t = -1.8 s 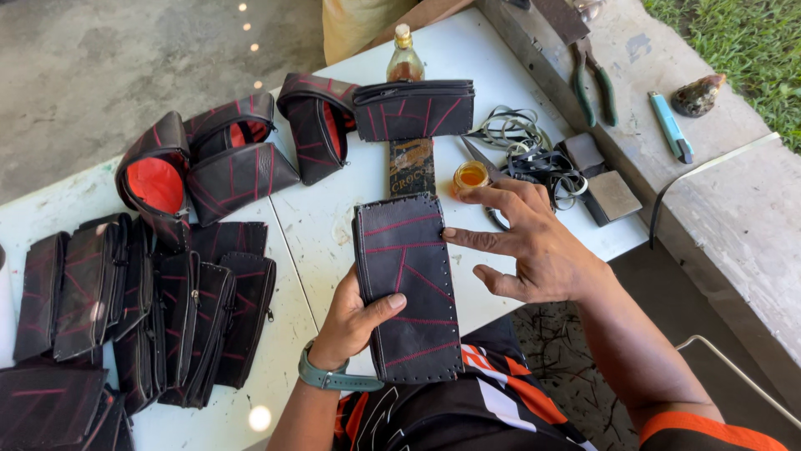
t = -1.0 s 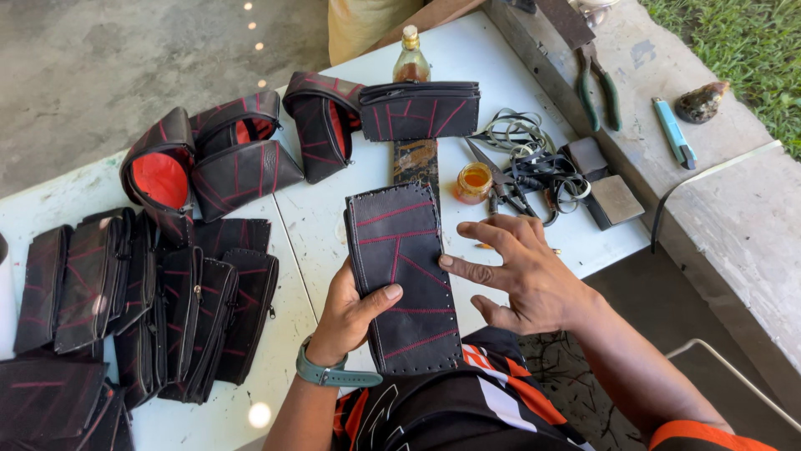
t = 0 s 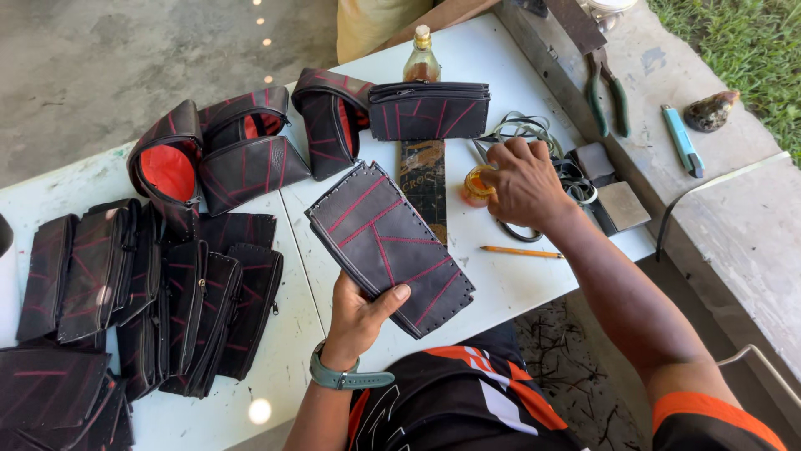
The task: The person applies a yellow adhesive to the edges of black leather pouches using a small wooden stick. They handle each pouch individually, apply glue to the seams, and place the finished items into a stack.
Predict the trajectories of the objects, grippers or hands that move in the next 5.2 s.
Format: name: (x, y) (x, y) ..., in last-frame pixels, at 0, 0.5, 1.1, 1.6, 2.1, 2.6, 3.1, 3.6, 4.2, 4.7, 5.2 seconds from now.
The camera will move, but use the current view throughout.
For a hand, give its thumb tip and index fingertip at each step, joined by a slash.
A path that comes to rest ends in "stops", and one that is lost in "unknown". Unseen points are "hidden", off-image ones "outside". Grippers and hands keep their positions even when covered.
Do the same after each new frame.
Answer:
black leather pouch with red stitching: (390, 249) (394, 253) (363, 238) (344, 233) (331, 235) (345, 228) (348, 209) (348, 208) (351, 206) (350, 203) (360, 215)
left hand: (401, 288)/(393, 258) (402, 284)/(393, 252) (381, 269)/(367, 239) (361, 261)/(344, 236) (353, 269)/(332, 233) (370, 268)/(346, 231) (388, 248)/(365, 218) (389, 246)/(367, 218) (389, 243)/(366, 218) (388, 240)/(364, 214) (372, 230)/(360, 208)
right hand: (493, 199)/(485, 182) (476, 268)/(439, 215) (471, 286)/(432, 245) (471, 283)/(443, 246) (486, 246)/(476, 223) (482, 212)/(485, 187) (494, 290)/(472, 237) (476, 289)/(456, 230) (467, 295)/(441, 253) (468, 285)/(437, 252) (447, 302)/(414, 277)

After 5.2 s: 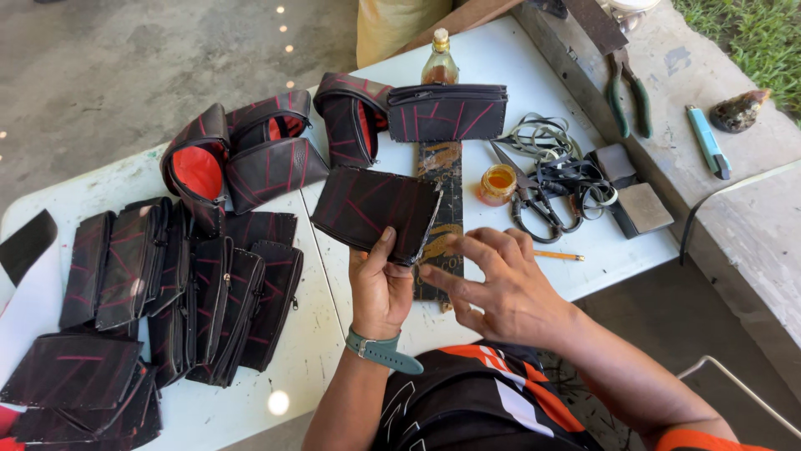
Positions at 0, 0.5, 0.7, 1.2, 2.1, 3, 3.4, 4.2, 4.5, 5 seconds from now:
black leather pouch with red stitching: (376, 214) (384, 219) (409, 227) (408, 165) (457, 125) stops
black leather pouch with red stitching: (270, 306) (270, 306) (270, 306) (270, 306) (270, 306) (270, 306) (270, 306) (320, 279) (369, 276) (377, 288)
pencil-like wooden stick: (548, 254) (548, 254) (548, 254) (548, 254) (548, 254) (548, 254) (548, 254) (511, 256) (521, 257) (583, 159)
left hand: (386, 230)/(376, 207) (394, 247)/(393, 219) (409, 266)/(411, 223) (380, 179)/(371, 163) (441, 116)/(442, 110) (414, 122)/(416, 100) (269, 241)/(260, 227) (293, 264)/(290, 265) (336, 254)/(344, 257) (344, 308)/(347, 301)
right hand: (458, 301)/(426, 275) (467, 264)/(447, 235) (485, 296)/(455, 275) (556, 244)/(570, 187) (560, 244)/(581, 190) (544, 254)/(560, 206) (532, 257)/(550, 215) (529, 249)/(534, 208) (528, 254)/(532, 206) (571, 183)/(559, 137)

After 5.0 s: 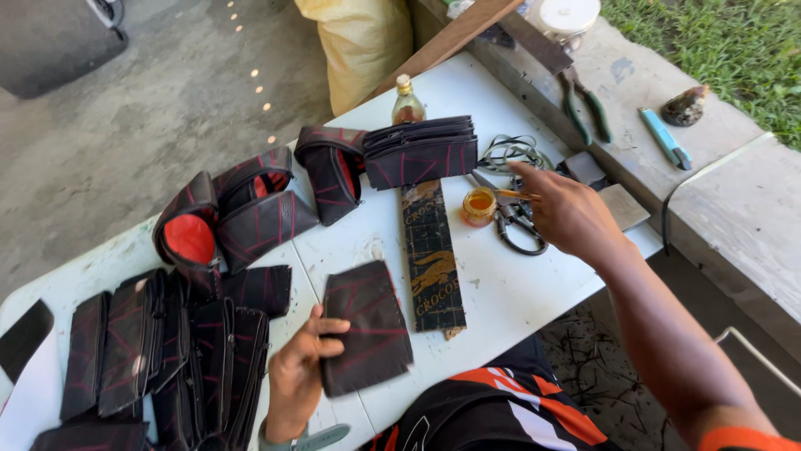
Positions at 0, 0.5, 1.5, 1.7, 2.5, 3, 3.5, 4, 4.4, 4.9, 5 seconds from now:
black leather pouch with red stitching: (364, 328) (351, 358) (364, 328) (364, 328) (375, 335) (378, 331) (353, 338) (360, 342) (379, 331) (415, 312) (412, 312)
pencil-like wooden stick: (522, 195) (524, 192) (527, 185) (518, 205) (536, 237) (559, 225) (502, 241) (530, 224) (561, 206) (548, 217) (544, 229)
small jar of yellow glue: (478, 207) (478, 207) (485, 257) stops
left hand: (335, 353)/(337, 346) (346, 334)/(308, 321) (499, 271)/(478, 208) (475, 309)/(429, 230) (369, 322)/(315, 297) (368, 316)/(316, 285) (317, 326)/(310, 309) (330, 330)/(325, 316) (359, 308)/(353, 292) (400, 281)/(392, 262) (398, 282)/(389, 263)
right hand: (533, 201)/(515, 162) (480, 185)/(458, 171) (534, 193)/(532, 139) (529, 213)/(510, 173) (537, 245)/(545, 197) (550, 238)/(561, 193) (505, 228)/(480, 204) (489, 232)/(472, 219) (572, 208)/(581, 162) (558, 226)/(561, 172) (554, 238)/(548, 186)

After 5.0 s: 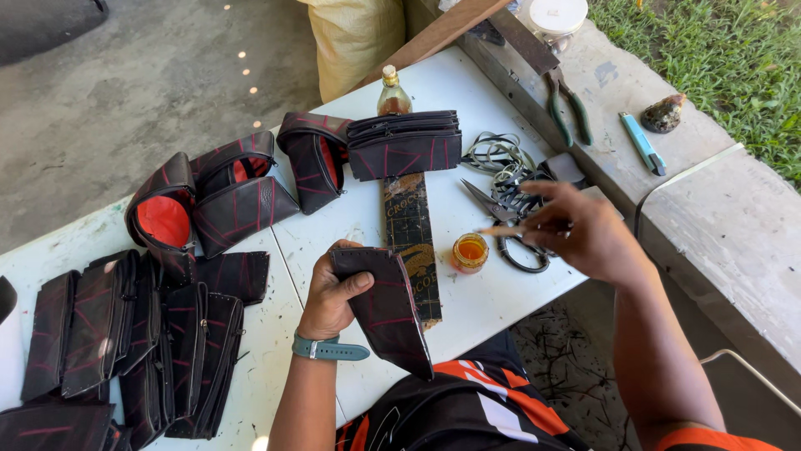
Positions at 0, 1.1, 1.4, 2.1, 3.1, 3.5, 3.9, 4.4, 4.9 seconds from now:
black leather pouch with red stitching: (383, 308) (397, 330) (396, 328) (369, 322) (373, 323) (394, 326) (390, 328) (385, 321) (382, 321)
pencil-like wooden stick: (522, 229) (474, 263) (481, 274) (509, 250) (512, 255) (465, 276) (473, 278) (474, 302) (480, 307)
left hand: (371, 277)/(364, 258) (391, 300)/(392, 269) (393, 305)/(395, 278) (372, 315)/(371, 293) (367, 299)/(365, 271) (389, 303)/(391, 275) (388, 315)/(388, 291) (387, 321)/(389, 301) (384, 321)/(387, 300)
right hand: (530, 238)/(526, 186) (483, 264)/(489, 226) (491, 272)/(500, 239) (520, 254)/(493, 201) (521, 259)/(534, 219) (480, 280)/(496, 246) (494, 280)/(503, 265) (497, 302)/(496, 284) (507, 306)/(506, 287)

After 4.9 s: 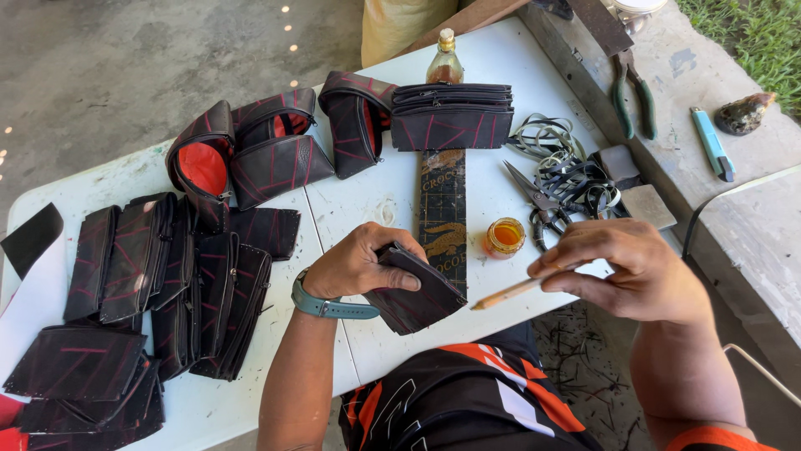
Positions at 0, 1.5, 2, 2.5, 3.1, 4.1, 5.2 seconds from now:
black leather pouch with red stitching: (416, 291) (395, 250) (406, 305) (403, 298) (335, 289) (376, 221) (399, 227)
pencil-like wooden stick: (522, 287) (517, 224) (481, 264) (514, 224) hidden (582, 200) (515, 248)
left hand: (417, 291)/(421, 271) (393, 242)/(381, 233) (398, 284)/(402, 261) (401, 288)/(398, 267) (355, 321)/(352, 297) (389, 241)/(383, 213) (408, 253)/(411, 228)
right hand: (551, 289)/(553, 270) (521, 237)/(543, 221) (498, 272)/(519, 238) (526, 234)/(557, 208) (521, 214)/(506, 209) (601, 208)/(618, 169) (522, 262)/(546, 215)

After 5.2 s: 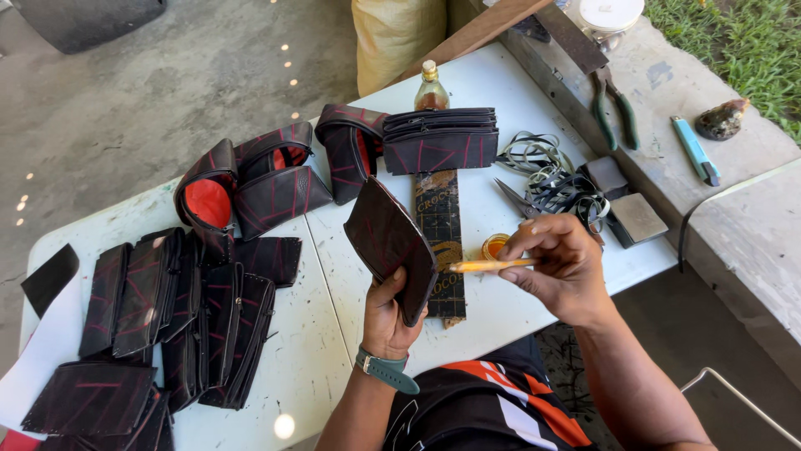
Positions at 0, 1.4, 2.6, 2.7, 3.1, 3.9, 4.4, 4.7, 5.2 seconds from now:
black leather pouch with red stitching: (390, 248) (367, 235) (379, 246) (378, 246) (375, 243) (374, 288) (333, 261) (351, 275) (385, 267)
pencil-like wooden stick: (498, 264) (485, 307) (473, 295) (474, 294) (467, 301) (529, 215) (515, 218) stops
left hand: (400, 273)/(403, 248) (388, 273)/(378, 246) (393, 281)/(392, 256) (390, 281)/(389, 255) (391, 279)/(390, 253) (388, 331)/(391, 288) (360, 287)/(343, 257) (359, 285)/(343, 258) (389, 272)/(379, 257)
right hand: (506, 278)/(525, 231) (515, 305)/(510, 280) (492, 304)/(506, 279) (491, 300)/(506, 277) (492, 306)/(497, 277) (542, 221)/(552, 195) (505, 276)/(496, 239) (493, 286)/(490, 254) (526, 311)/(514, 242)

